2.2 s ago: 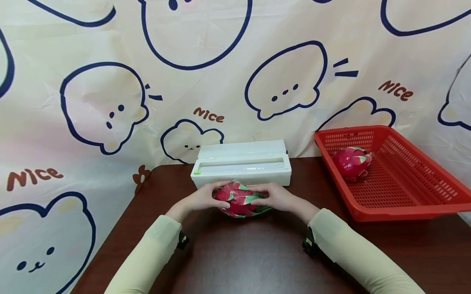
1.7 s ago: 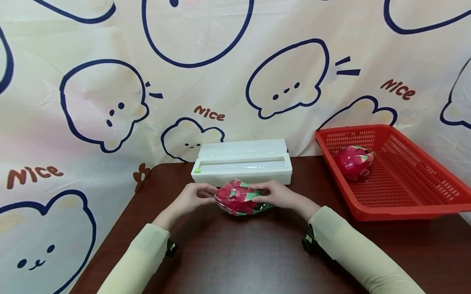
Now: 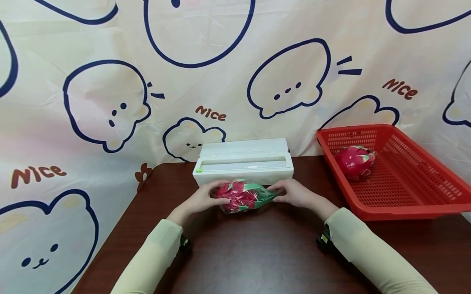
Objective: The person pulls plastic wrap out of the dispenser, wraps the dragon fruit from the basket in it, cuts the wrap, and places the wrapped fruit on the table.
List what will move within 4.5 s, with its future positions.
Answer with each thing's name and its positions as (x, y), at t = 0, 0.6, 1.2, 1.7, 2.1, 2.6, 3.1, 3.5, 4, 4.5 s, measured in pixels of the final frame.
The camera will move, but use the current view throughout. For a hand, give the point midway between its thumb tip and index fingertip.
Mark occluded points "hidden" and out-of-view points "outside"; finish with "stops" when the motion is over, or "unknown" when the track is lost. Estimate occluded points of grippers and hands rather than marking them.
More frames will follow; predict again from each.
plastic-wrapped dragon fruit: (243, 197) (243, 199) (243, 200) (244, 198) (247, 198) (246, 198) (232, 199) (208, 199) (168, 193) (155, 190)
left hand: (225, 191) (223, 192) (225, 193) (231, 191) (236, 193) (235, 195) (222, 198) (197, 198) (158, 194) (144, 189)
right hand: (265, 196) (269, 196) (270, 199) (271, 193) (274, 193) (270, 191) (258, 184) (248, 180) (236, 185) (221, 195)

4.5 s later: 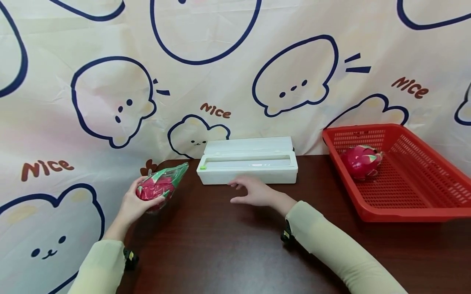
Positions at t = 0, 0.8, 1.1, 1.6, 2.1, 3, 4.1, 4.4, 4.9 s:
plastic-wrapped dragon fruit: (159, 186) (161, 193) (161, 194) (168, 189) (167, 195) stops
left hand: (148, 185) (152, 190) (151, 190) (172, 179) (204, 166) (212, 168) (210, 163) (210, 161) (209, 157)
right hand: (224, 193) (218, 200) (222, 197) (243, 186) (264, 170) (272, 164) (275, 161) (275, 160) (274, 156)

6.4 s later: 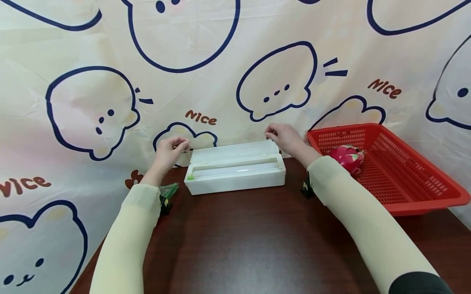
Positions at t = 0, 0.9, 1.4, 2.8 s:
clear plastic wrap sheet: (231, 152) (228, 143) (228, 137) (225, 122)
left hand: (185, 143) (176, 121) (171, 109) (158, 75)
right hand: (261, 136) (258, 116) (259, 103) (261, 72)

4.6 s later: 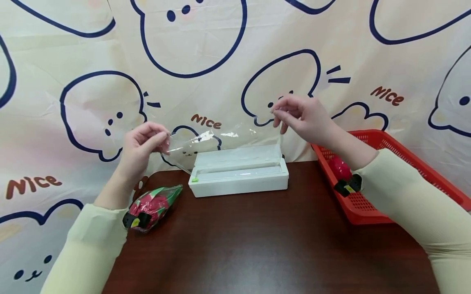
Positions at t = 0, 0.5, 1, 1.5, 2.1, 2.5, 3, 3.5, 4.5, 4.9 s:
clear plastic wrap sheet: (227, 147) (230, 177) (237, 205) (241, 218) (239, 223) (238, 227) (240, 228) (240, 230) stops
left hand: (162, 134) (176, 177) (190, 216) (194, 241) (193, 254) (194, 264) (195, 267) (194, 272) (199, 249) (201, 237)
right hand: (268, 116) (267, 163) (272, 209) (276, 239) (273, 260) (271, 265) (275, 265) (281, 275) (278, 256) (280, 242)

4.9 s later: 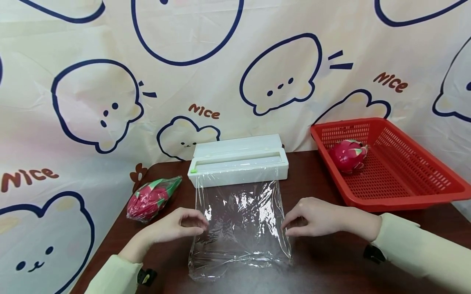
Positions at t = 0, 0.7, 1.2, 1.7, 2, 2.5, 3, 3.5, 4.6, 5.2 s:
right hand: (280, 233) (298, 196) (312, 167) (326, 141) (333, 131) (339, 143) (335, 150) (344, 152) (344, 159) (343, 152)

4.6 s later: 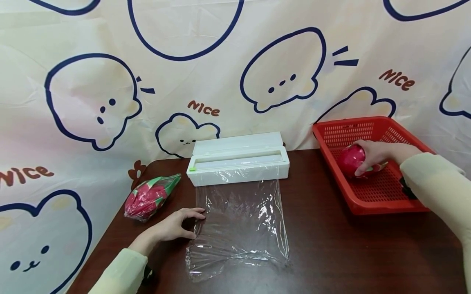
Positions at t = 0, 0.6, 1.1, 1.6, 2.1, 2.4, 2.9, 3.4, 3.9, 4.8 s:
bare pink dragon fruit: (358, 161) (359, 155) (360, 135) (345, 127) (308, 143) (291, 158) (262, 183) (238, 201) (229, 206) (230, 213)
right hand: (347, 159) (346, 152) (350, 133) (335, 125) (299, 142) (283, 156) (252, 179) (230, 196) (221, 203) (221, 209)

